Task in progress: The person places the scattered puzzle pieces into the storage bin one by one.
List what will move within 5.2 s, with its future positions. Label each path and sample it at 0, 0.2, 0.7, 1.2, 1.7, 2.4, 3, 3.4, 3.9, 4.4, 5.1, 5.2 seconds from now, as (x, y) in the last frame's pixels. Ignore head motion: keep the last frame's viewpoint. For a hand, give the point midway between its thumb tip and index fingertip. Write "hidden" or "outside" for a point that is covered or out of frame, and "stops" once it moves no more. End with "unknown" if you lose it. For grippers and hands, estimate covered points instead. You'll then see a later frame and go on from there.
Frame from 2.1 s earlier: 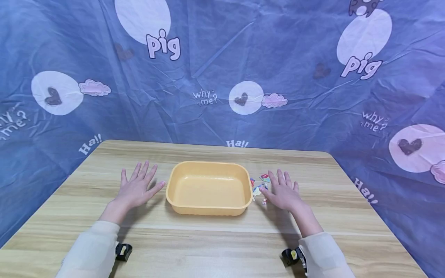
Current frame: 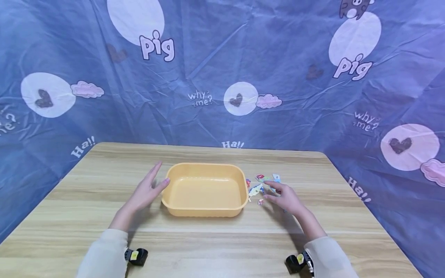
small white and pink puzzle piece: (260, 202) (260, 202) (260, 202) (260, 202) (260, 202) (259, 202) (259, 202) (259, 201) (261, 192) (261, 183) (254, 172) (251, 171)
left hand: (166, 171) (169, 176) (173, 185) unknown
right hand: (269, 191) (268, 194) (266, 199) (265, 201) (265, 202) (265, 204) (266, 204) (266, 203) (268, 195) (269, 185) (260, 174) (258, 173)

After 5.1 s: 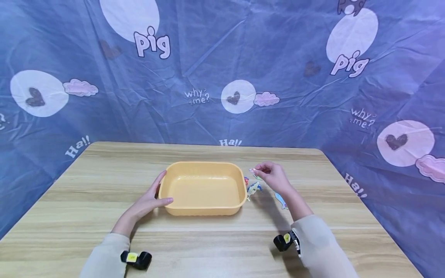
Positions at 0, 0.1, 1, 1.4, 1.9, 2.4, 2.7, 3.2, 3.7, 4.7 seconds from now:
small white and pink puzzle piece: (252, 170) (249, 169) (219, 160) (207, 158) (188, 160) (182, 164) (181, 168) (178, 172) (178, 176) (178, 181)
right hand: (259, 172) (256, 171) (226, 162) (213, 161) (195, 162) (188, 167) (186, 171) (183, 174) (183, 177) (183, 182)

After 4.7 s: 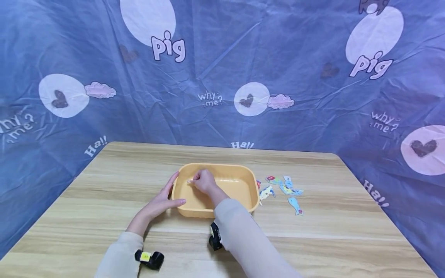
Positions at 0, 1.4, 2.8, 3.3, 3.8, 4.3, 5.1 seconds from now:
right hand: (195, 184) (196, 181) (218, 162) (245, 158) (265, 165) (268, 174) (263, 182)

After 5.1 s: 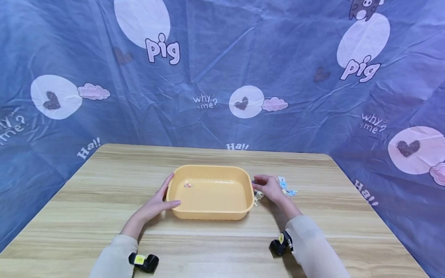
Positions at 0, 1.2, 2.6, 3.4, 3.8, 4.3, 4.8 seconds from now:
red and pink puzzle piece: (254, 184) (255, 184) (255, 181) (258, 169) (254, 162) (245, 157) (230, 159)
right hand: (258, 182) (257, 186) (260, 183) (263, 171) (259, 163) (248, 159) (233, 162)

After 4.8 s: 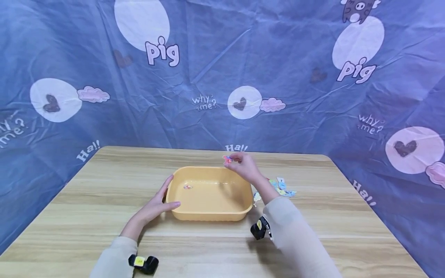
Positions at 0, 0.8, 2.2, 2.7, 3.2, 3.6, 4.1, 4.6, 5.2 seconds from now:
red and pink puzzle piece: (228, 160) (212, 166) (204, 181) (203, 184) stops
right hand: (231, 163) (214, 169) (205, 186) (206, 188) (205, 188) (206, 188) (206, 186) (210, 175) (234, 163)

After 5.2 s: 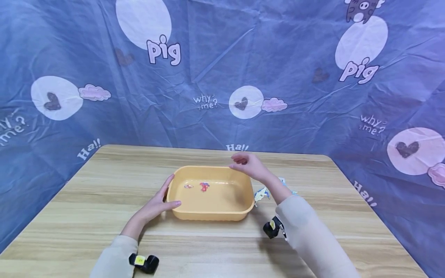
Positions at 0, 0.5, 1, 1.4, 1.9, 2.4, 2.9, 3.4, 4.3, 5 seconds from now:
right hand: (235, 163) (261, 167) (285, 180) (295, 187) (297, 194) (296, 195) stops

